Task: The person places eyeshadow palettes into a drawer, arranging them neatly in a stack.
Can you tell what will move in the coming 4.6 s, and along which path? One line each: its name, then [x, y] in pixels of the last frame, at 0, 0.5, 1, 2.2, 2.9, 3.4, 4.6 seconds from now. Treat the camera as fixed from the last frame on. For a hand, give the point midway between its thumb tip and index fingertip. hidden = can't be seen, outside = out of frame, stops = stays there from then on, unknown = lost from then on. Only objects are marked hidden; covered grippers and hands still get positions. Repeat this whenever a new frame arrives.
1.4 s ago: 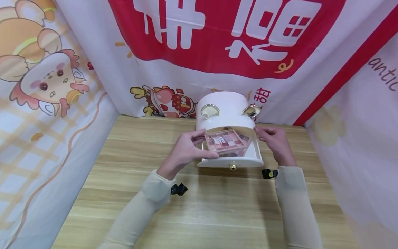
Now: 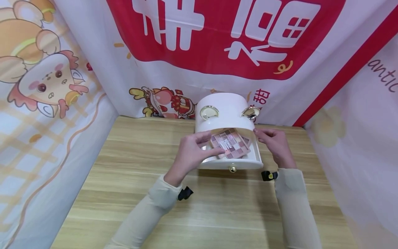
white drawer with gold knob: [231, 157] [231, 157] [231, 157] [230, 157] [231, 154] [230, 147] hidden
left hand: [215, 141] [215, 143] [225, 161] [229, 171] [231, 166] [229, 159] unknown

